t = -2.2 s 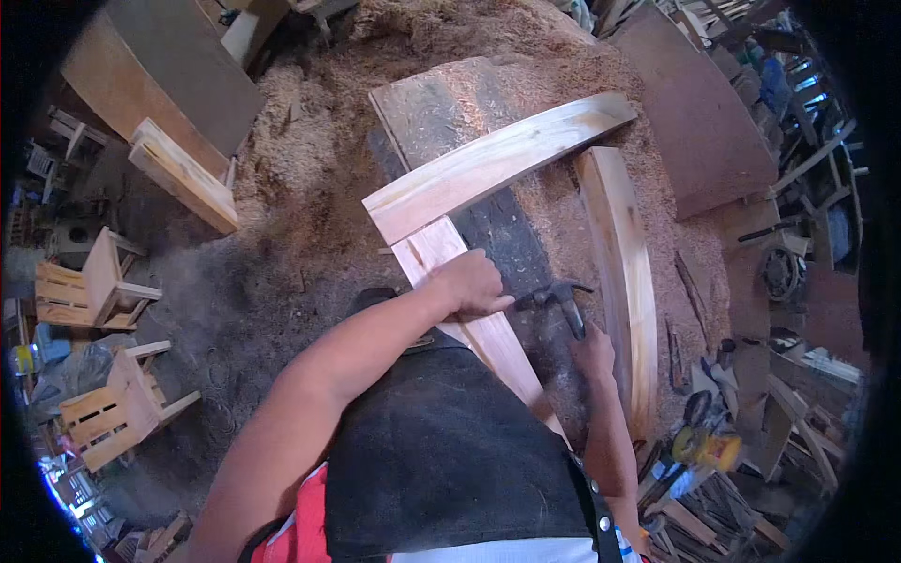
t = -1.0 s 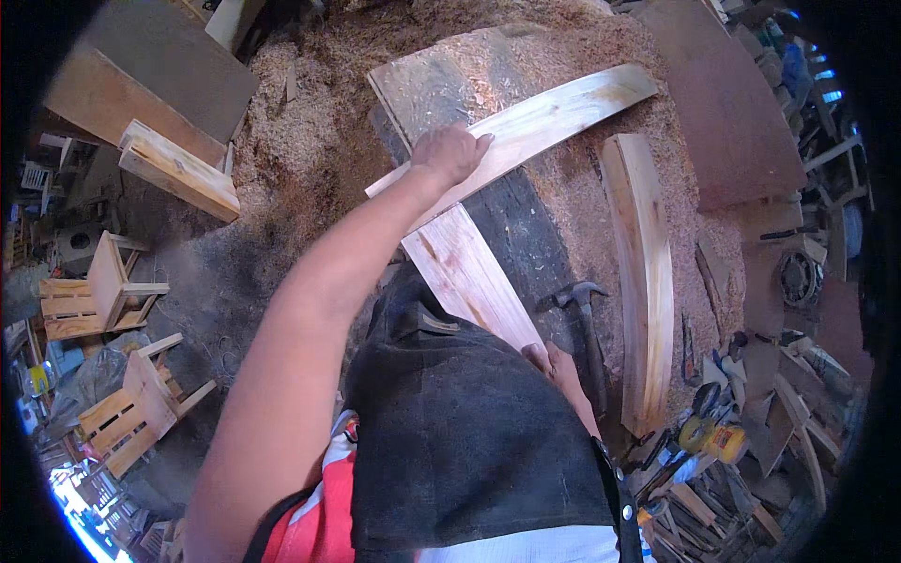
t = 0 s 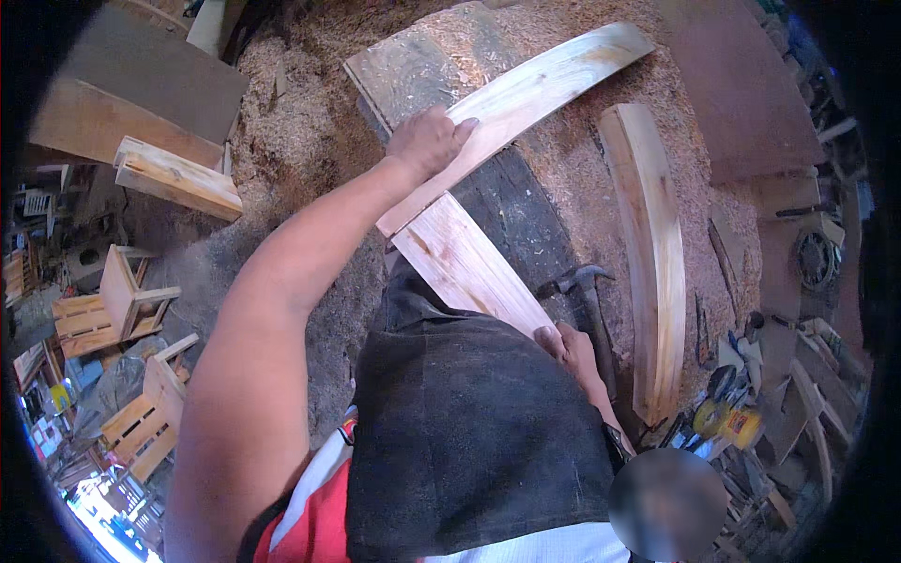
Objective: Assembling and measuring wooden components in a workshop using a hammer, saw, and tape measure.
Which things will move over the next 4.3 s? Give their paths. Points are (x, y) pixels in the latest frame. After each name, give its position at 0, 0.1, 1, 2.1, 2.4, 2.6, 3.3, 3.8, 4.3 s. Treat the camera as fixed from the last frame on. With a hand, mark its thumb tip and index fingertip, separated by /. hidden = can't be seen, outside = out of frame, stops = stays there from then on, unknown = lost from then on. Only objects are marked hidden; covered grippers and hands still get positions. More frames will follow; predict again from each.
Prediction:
black claw hammer: (595, 321) (595, 321) (595, 224) (413, 94) (420, 77) (428, 52) (473, 64) (574, 217) (593, 295)
long pale plank with tenon: (486, 286) (487, 292) (487, 292) (498, 278) (492, 278) (472, 281) (490, 278) (508, 297) (515, 316)
pale mortised wooden beam: (507, 110) (509, 108) (491, 130) (491, 130) (491, 130) (490, 132) (495, 134) (499, 119) (492, 114)
left hand: (475, 123)/(443, 127) (476, 122)/(444, 125) (436, 270)/(453, 283) (469, 261)/(471, 255) (447, 267)/(439, 266) (427, 241)/(349, 205) (432, 240)/(367, 197) (418, 229)/(350, 182) (432, 216)/(406, 173)
right hand: (547, 331)/(556, 339) (573, 319)/(578, 325) (600, 249)/(611, 223) (390, 115)/(386, 112) (394, 99)/(389, 91) (392, 78)/(386, 69) (440, 91)/(429, 92) (562, 231)/(575, 223) (595, 261)/(590, 268)

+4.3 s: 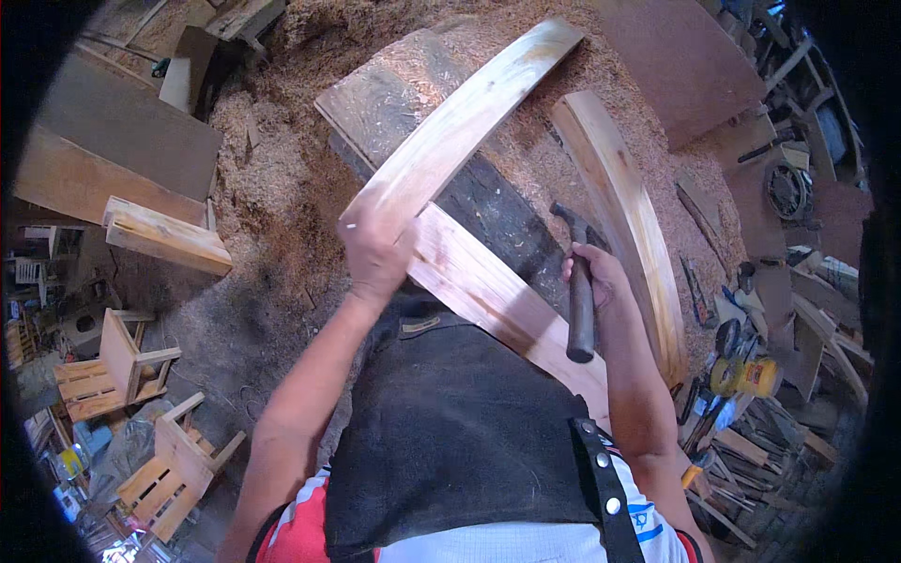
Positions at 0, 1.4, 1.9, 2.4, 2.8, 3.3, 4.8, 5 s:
black claw hammer: (580, 276) (533, 267) (536, 238) (569, 239) stops
long pale plank with tenon: (510, 310) (482, 298) (491, 298) (484, 305) (519, 331) (577, 389) (628, 497) (689, 512)
pale mortised wooden beam: (453, 127) (499, 83) stops
left hand: (415, 224)/(385, 189) (440, 275)/(446, 278) (444, 281)/(447, 288) (442, 284)/(454, 288) (429, 283)/(433, 281) (369, 273)/(389, 271) (536, 414)/(537, 383) (540, 339)/(531, 311)
right hand: (574, 242)/(571, 249) (501, 223)/(491, 231) (531, 210)/(521, 213) (556, 245)/(550, 235) (552, 310)/(561, 306) (532, 352)/(545, 363) (658, 514)/(662, 478) (666, 463)/(666, 423)

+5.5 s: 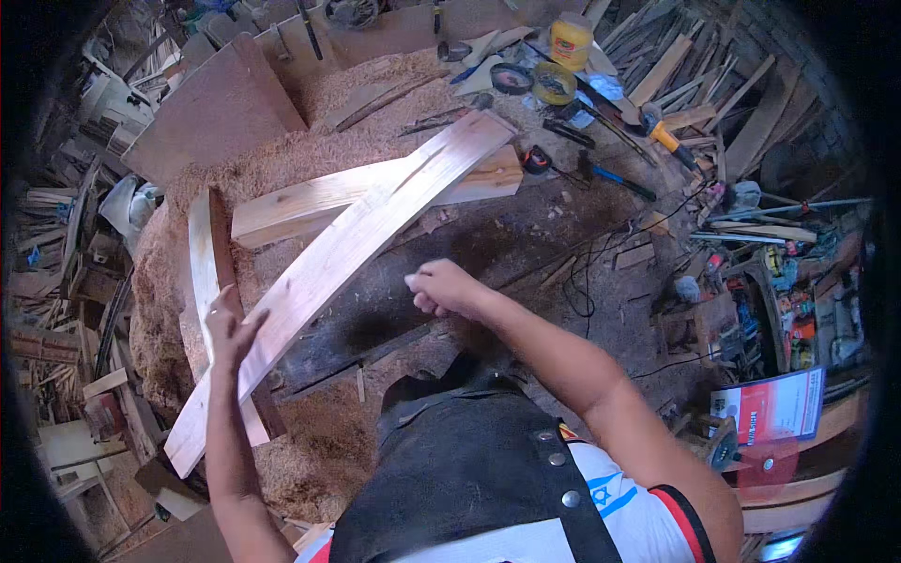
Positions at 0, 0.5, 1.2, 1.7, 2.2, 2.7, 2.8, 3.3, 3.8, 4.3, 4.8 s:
long pale plank with tenon: (327, 260) (623, 191) (529, 152) (524, 99) (521, 73) (497, 98) (502, 96) (512, 100) (517, 116) (516, 140) (514, 144)
hand saw with wooden handle: (597, 99) (597, 99) (597, 99) (597, 99) (597, 99) (597, 99) (597, 99) (596, 101) (637, 119) (551, 155) (547, 162)
left hand: (265, 314)/(237, 300) (494, 252)/(481, 257) (469, 183)/(441, 177) (468, 188)/(429, 146) (461, 143)/(440, 149) (454, 145)/(436, 150) (456, 145)/(439, 151) (449, 138)/(441, 147) (472, 140)/(448, 148) (470, 144)/(444, 155) (462, 143)/(436, 160)
right hand: (409, 279)/(417, 296) (743, 407)/(755, 387) (602, 276)/(596, 268) (573, 224)/(566, 220) (494, 118)/(494, 120) (537, 113)/(535, 110) (587, 117)/(588, 114) (624, 128)/(622, 114) (665, 160)/(663, 159) (582, 207)/(575, 177) (573, 226)/(562, 186)

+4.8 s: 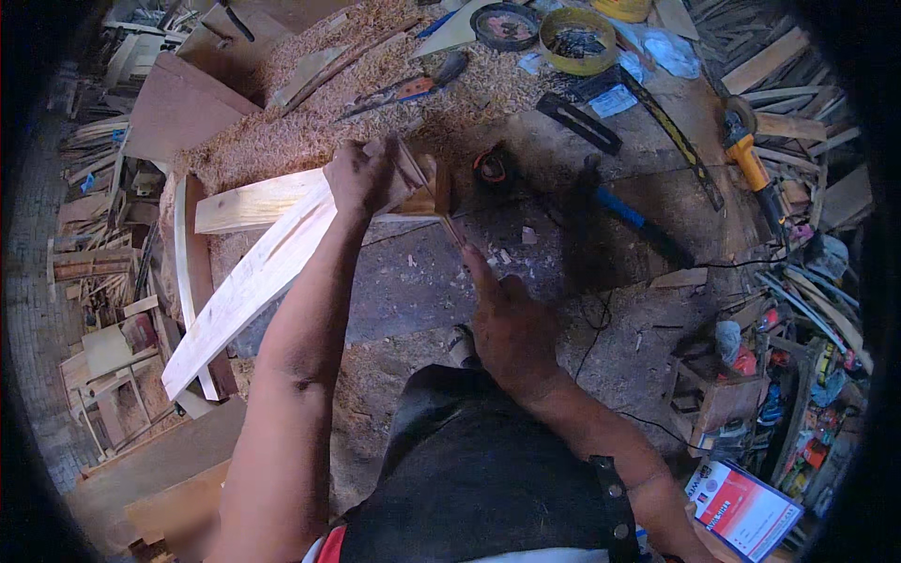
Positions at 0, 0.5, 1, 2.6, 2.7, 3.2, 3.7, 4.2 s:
hand saw with wooden handle: (442, 214) (433, 205) (426, 190) (430, 188) (420, 181) (415, 166) (425, 184) (444, 220)
left hand: (389, 140)/(366, 157) (384, 140)/(363, 153) (384, 143)/(360, 154) (374, 151)/(362, 165) stops
right hand: (486, 307)/(472, 250) (483, 313)/(470, 258) (483, 305)/(466, 246) (490, 283)/(483, 227) (478, 271)/(468, 214) (469, 237)/(448, 189) (482, 265)/(464, 210) (492, 293)/(478, 235)

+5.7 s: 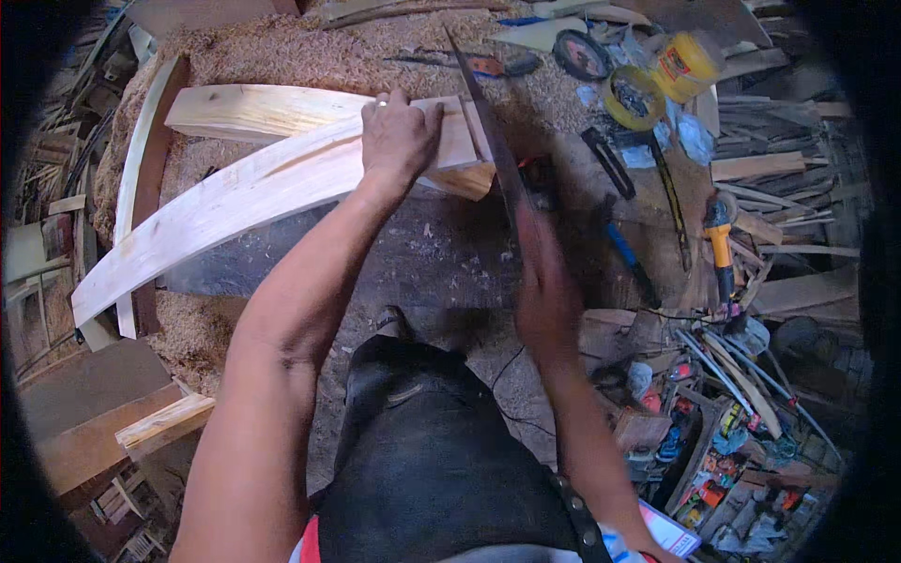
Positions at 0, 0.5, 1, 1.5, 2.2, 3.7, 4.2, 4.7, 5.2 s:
hand saw with wooden handle: (505, 169) (503, 109) (554, 232) (545, 208) (542, 203) (544, 228) (550, 212) (560, 224) (564, 225)
left hand: (439, 107)/(410, 117) (456, 170)/(433, 96) (475, 159)/(444, 91) stops
right hand: (526, 255)/(537, 204) (525, 197)/(541, 148) (575, 320)/(580, 275) (561, 303)/(572, 262) (560, 283)/(565, 243) (556, 290)/(562, 248) (566, 292)/(567, 252) (579, 306)/(582, 260) (593, 321)/(597, 275)

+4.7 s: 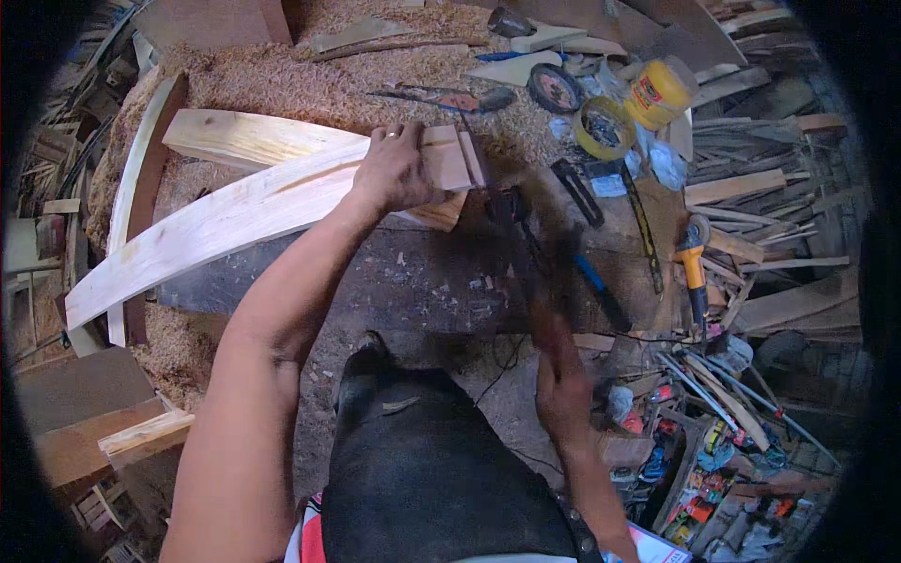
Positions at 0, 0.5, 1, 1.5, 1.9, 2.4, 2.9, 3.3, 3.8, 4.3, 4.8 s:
long pale plank with tenon: (260, 204) (257, 202) (257, 205) (251, 207) (268, 207) (259, 205) (222, 221) (185, 239) (203, 256) (239, 283) (263, 289)
pale mortised wooden beam: (134, 197) (134, 197) (134, 197) (134, 197) (134, 197) (134, 197) (134, 197) (144, 200) (150, 205) (161, 207) (164, 205)
hand saw with wooden handle: (520, 253) (525, 254) (553, 242) (666, 253) (682, 173) (661, 175) stops
left hand: (443, 190)/(416, 131) (445, 191)/(418, 131) (445, 192)/(419, 126) (440, 190)/(418, 124) (434, 193)/(413, 130) (426, 198)/(404, 130) (244, 266)/(242, 270) (146, 328)/(117, 333) (150, 333)/(138, 328) (200, 321)/(180, 331) (204, 312)/(221, 310)
right hand: (539, 330)/(541, 286) (555, 343)/(558, 300) (566, 350)/(586, 311) (632, 319)/(660, 304) (666, 217)/(681, 202) (478, 161)/(474, 159) (465, 156)/(474, 164) (278, 192)/(289, 175) (235, 234)/(278, 209) (348, 260)/(393, 262) (392, 287)/(434, 290)

